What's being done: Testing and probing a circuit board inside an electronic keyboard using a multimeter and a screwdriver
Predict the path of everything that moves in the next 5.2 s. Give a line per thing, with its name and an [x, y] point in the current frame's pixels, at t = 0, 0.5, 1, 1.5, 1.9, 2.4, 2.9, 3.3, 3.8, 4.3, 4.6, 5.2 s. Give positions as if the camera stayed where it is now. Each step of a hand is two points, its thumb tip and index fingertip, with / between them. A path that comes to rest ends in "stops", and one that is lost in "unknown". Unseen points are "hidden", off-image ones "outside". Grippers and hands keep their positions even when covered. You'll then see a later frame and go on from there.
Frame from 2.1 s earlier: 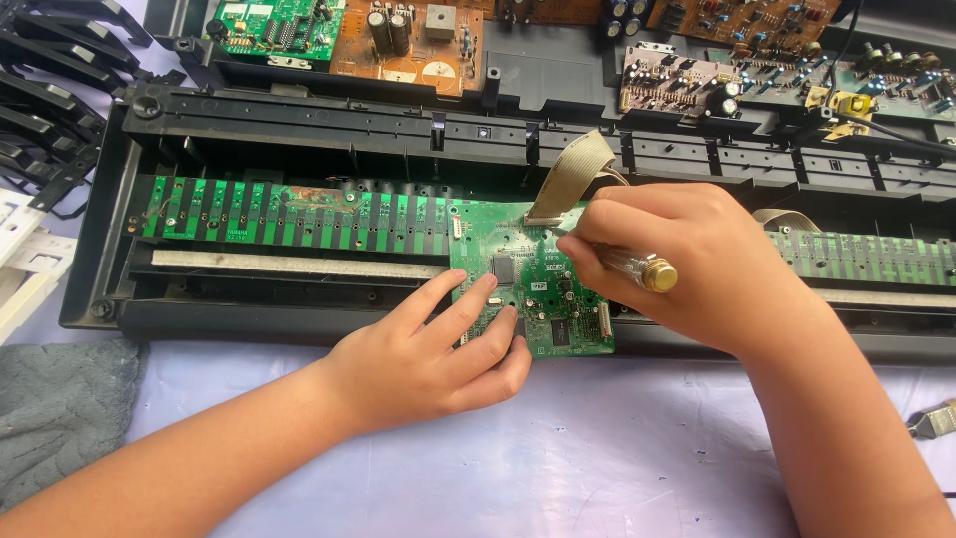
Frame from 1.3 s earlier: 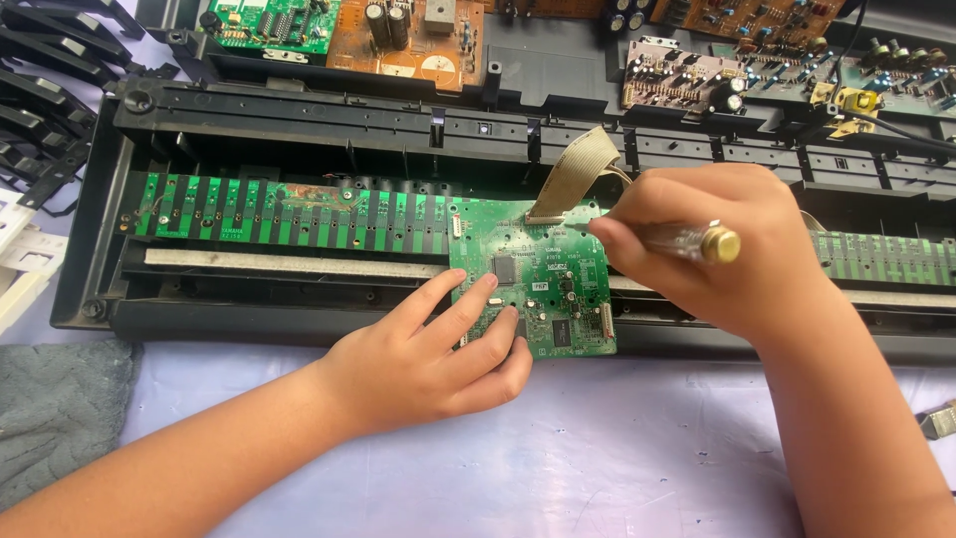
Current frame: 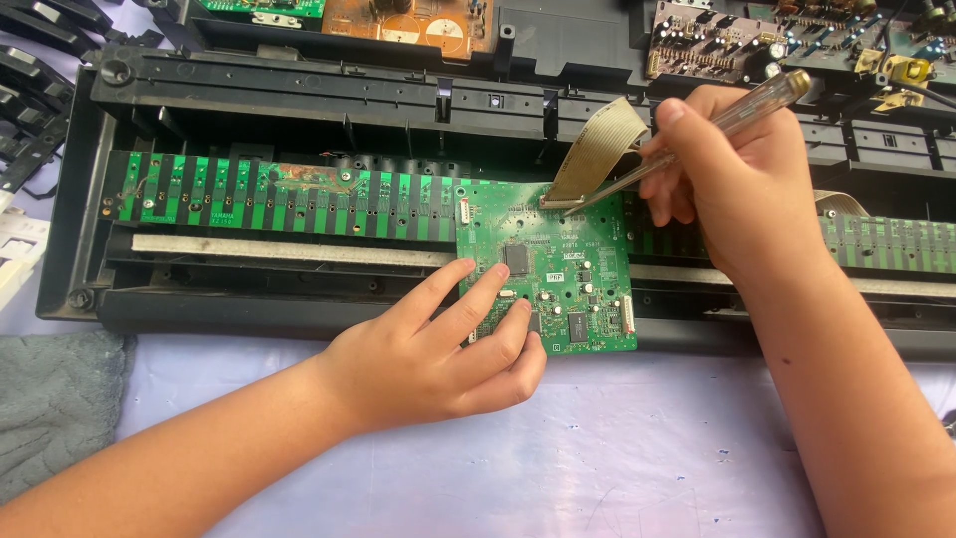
clear-handled tester screwdriver with brass cap: [692, 142] [707, 156] [700, 147] [709, 151] [717, 180] [692, 216] [665, 231] [657, 247] [678, 223] [695, 196] [695, 183] [680, 177]
right hand: [664, 106]/[654, 154] [675, 117]/[671, 169] [668, 116]/[673, 157] [673, 132]/[668, 165] [683, 150]/[682, 172] [629, 174]/[671, 219] [604, 190]/[655, 231] [594, 225]/[658, 252] [601, 203]/[653, 232] [603, 188]/[661, 201] [601, 184]/[657, 187] [647, 164]/[634, 212]

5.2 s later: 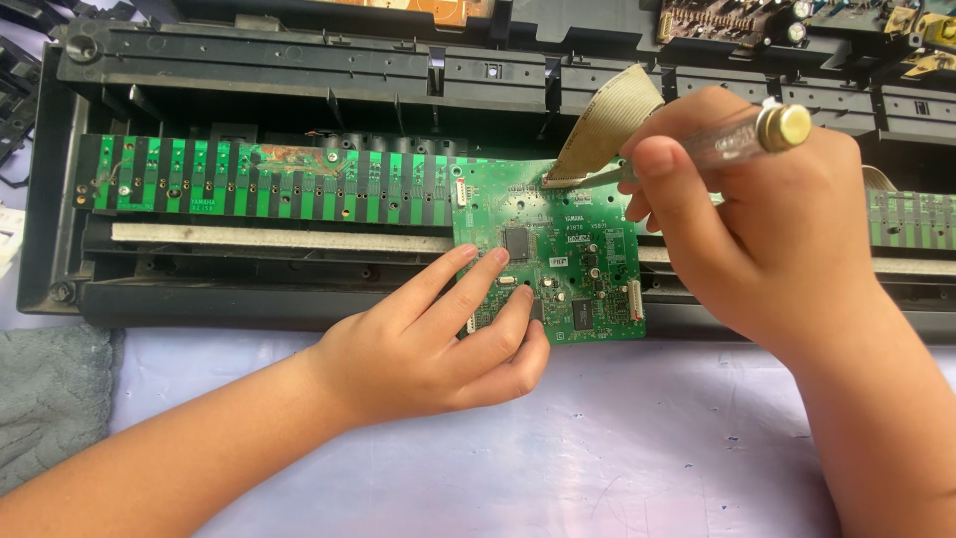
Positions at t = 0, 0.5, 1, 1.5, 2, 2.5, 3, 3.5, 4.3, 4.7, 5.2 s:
clear-handled tester screwdriver with brass cap: [696, 152] [686, 163] [690, 160] [688, 174] [695, 149] [681, 107] [670, 116] [665, 119] [667, 120] [710, 131] [713, 115]
right hand: [659, 138]/[644, 192] [623, 162]/[652, 217] [628, 160]/[654, 220] [627, 166]/[636, 190] [627, 144]/[647, 216] [627, 106]/[644, 205] [613, 129]/[659, 203] [612, 124]/[629, 166] [618, 130]/[658, 179] [686, 115]/[644, 161] [701, 75]/[649, 145]

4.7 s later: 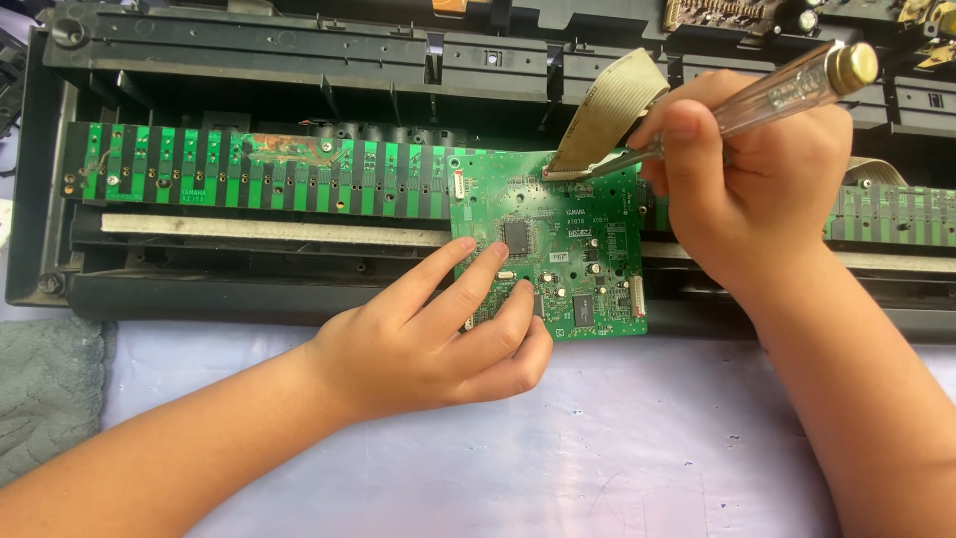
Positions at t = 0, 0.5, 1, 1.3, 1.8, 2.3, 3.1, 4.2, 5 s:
clear-handled tester screwdriver with brass cap: [717, 120] [720, 102] [721, 86] [736, 102] [731, 119] [731, 129] [685, 228] [711, 202] [729, 131]
right hand: [692, 102]/[647, 151] [709, 59]/[653, 134] [709, 42]/[654, 128] [729, 65]/[661, 140] [717, 78]/[654, 147] [705, 93]/[652, 153] [633, 210]/[623, 202] [675, 175]/[649, 181] [709, 98]/[647, 149]

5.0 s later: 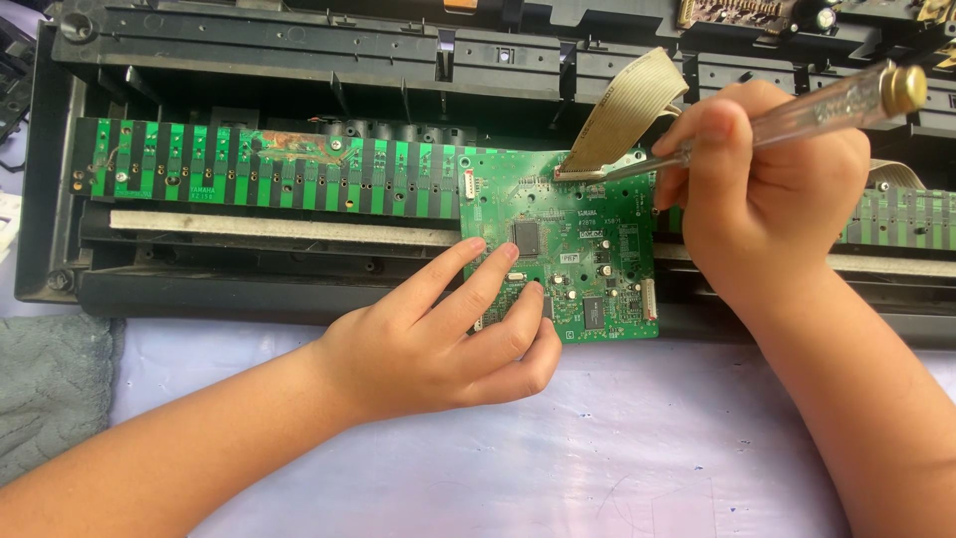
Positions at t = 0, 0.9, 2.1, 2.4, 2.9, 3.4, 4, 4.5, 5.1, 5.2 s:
clear-handled tester screwdriver with brass cap: [747, 133] [757, 127] [747, 136] [745, 145] [757, 144] [748, 142] [748, 152] [749, 117] [763, 118] [761, 140]
right hand: [728, 100]/[661, 150] [746, 88]/[669, 149] [721, 102]/[661, 157] [715, 115]/[659, 164] [732, 115]/[667, 156] [723, 112]/[662, 157] [717, 123]/[662, 166] [729, 75]/[669, 145] [764, 77]/[683, 146] [744, 103]/[670, 155]

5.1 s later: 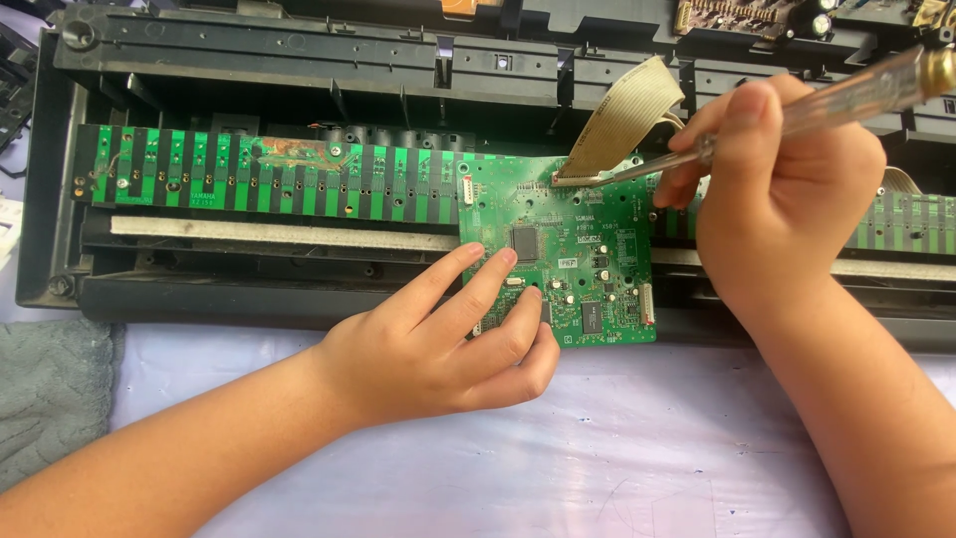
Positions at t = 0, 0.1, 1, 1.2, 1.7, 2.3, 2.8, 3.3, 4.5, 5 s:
clear-handled tester screwdriver with brass cap: [759, 126] [756, 147] [723, 195] [737, 156] [761, 140] [762, 166] [775, 162] [775, 177] [782, 173] [742, 179]
right hand: [759, 85]/[679, 152] [739, 111]/[667, 161] [686, 171]/[653, 183] [707, 123]/[660, 168] [731, 83]/[728, 195] [722, 113]/[704, 187] [750, 106]/[704, 174] [753, 121]/[717, 183] [755, 120]/[731, 197] [706, 133]/[683, 184]

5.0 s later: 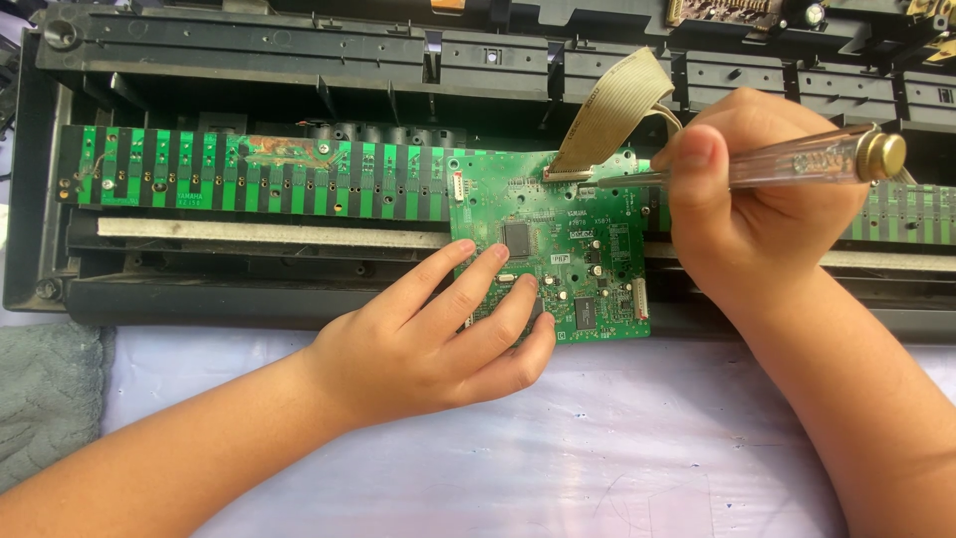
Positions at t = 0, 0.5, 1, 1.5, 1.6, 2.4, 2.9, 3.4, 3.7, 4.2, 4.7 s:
clear-handled tester screwdriver with brass cap: [735, 170] [732, 171] [740, 126] [750, 117] [748, 117] [752, 123] [751, 120] [747, 132] [749, 127] [760, 120] [753, 120]
right hand: [697, 125]/[676, 177] [687, 129]/[661, 170] [714, 76]/[662, 149] [737, 64]/[675, 144] [730, 66]/[672, 146] [737, 66]/[676, 148] [726, 68]/[674, 152] [711, 81]/[664, 167] [717, 76]/[668, 158] [735, 65]/[680, 154] [724, 66]/[670, 156]

